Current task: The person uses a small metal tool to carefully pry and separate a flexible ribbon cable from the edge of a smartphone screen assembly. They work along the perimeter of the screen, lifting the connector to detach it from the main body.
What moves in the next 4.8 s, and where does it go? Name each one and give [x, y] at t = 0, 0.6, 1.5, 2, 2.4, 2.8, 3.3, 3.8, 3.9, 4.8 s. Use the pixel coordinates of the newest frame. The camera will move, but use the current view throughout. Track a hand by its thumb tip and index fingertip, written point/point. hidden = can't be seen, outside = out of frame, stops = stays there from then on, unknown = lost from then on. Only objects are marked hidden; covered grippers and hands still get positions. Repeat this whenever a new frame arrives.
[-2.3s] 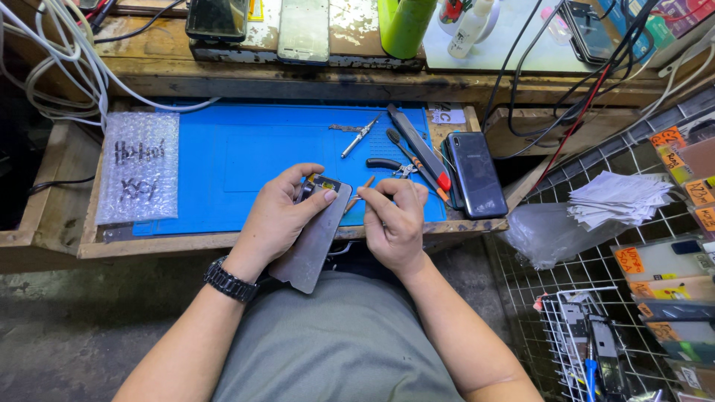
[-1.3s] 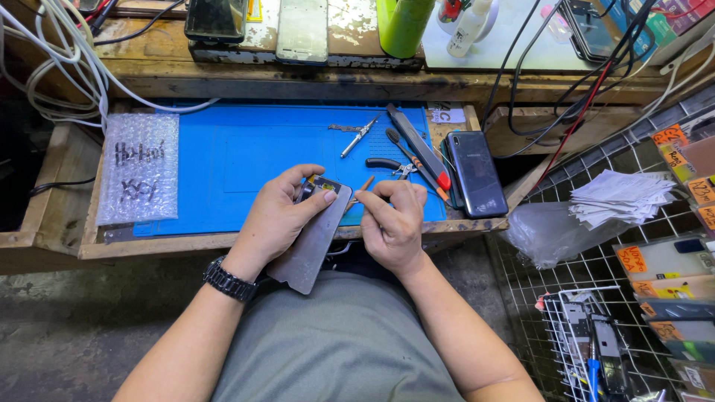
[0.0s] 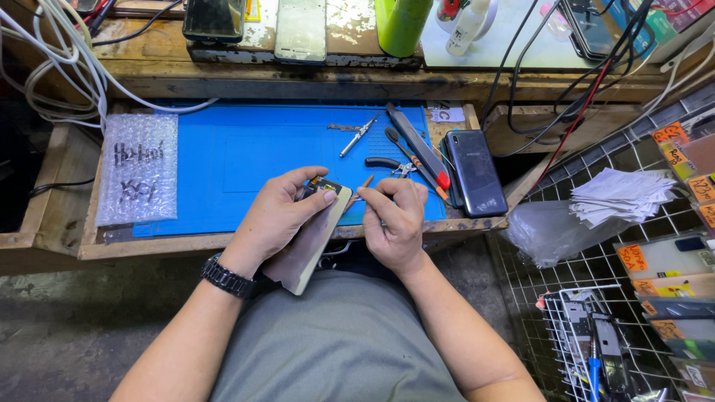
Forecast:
right hand: [367, 205]/[360, 191] [366, 207]/[359, 196] [364, 208]/[358, 199] stops

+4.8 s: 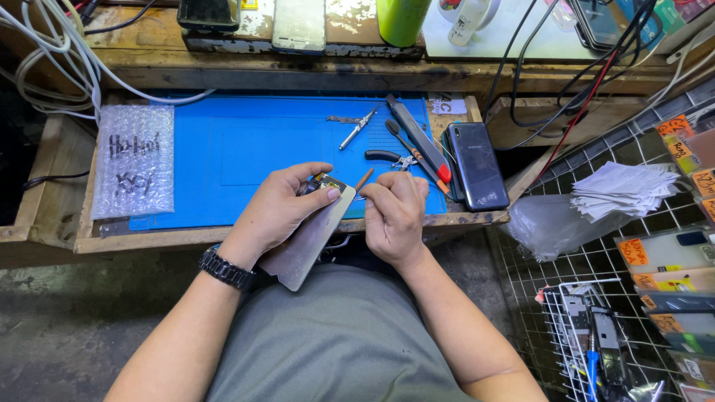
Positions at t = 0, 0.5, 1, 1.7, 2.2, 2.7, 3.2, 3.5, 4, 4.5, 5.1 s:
smartphone screen assembly: [307, 237] [308, 237] [307, 237] [308, 236] [308, 235] [307, 236] [309, 230] [313, 256] [316, 254] [343, 271] [336, 285]
small thin metal pry tool: [361, 198] [360, 199] [359, 199] [357, 198] [356, 198] [356, 201] [364, 195] [383, 183] [347, 230] [341, 238] [340, 272]
left hand: [337, 193]/[335, 171] [337, 194]/[335, 172] [335, 192]/[333, 171] [335, 191]/[333, 170] [335, 190]/[333, 169] [334, 190]/[332, 170] [329, 185]/[326, 163] [306, 210]/[304, 185] [293, 216]/[293, 195] [314, 269]/[306, 239] [326, 291]/[325, 284]
right hand: [366, 199]/[362, 192] [364, 200]/[361, 194] [363, 200]/[360, 193] [362, 202]/[359, 192] [360, 200]/[357, 193] [361, 200]/[357, 196] [373, 193]/[368, 190] [389, 184]/[380, 176] [359, 237]/[356, 232] [357, 251]/[351, 243] [356, 283]/[341, 271]

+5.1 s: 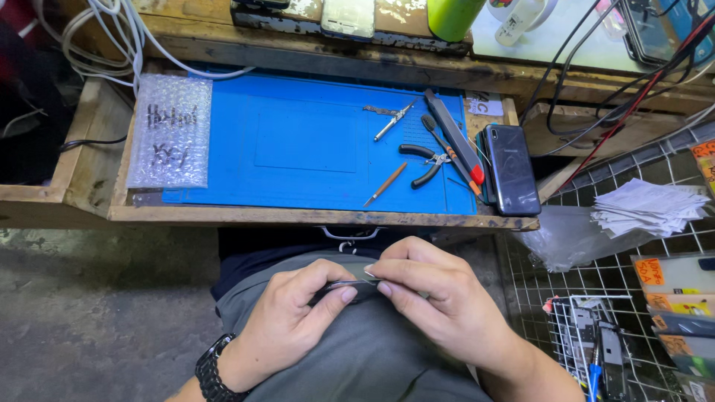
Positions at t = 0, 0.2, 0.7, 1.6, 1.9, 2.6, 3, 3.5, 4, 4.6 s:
small thin metal pry tool: [370, 274] [371, 279] [364, 284] [358, 282] [356, 281] [360, 281] [362, 280] [363, 280] stops

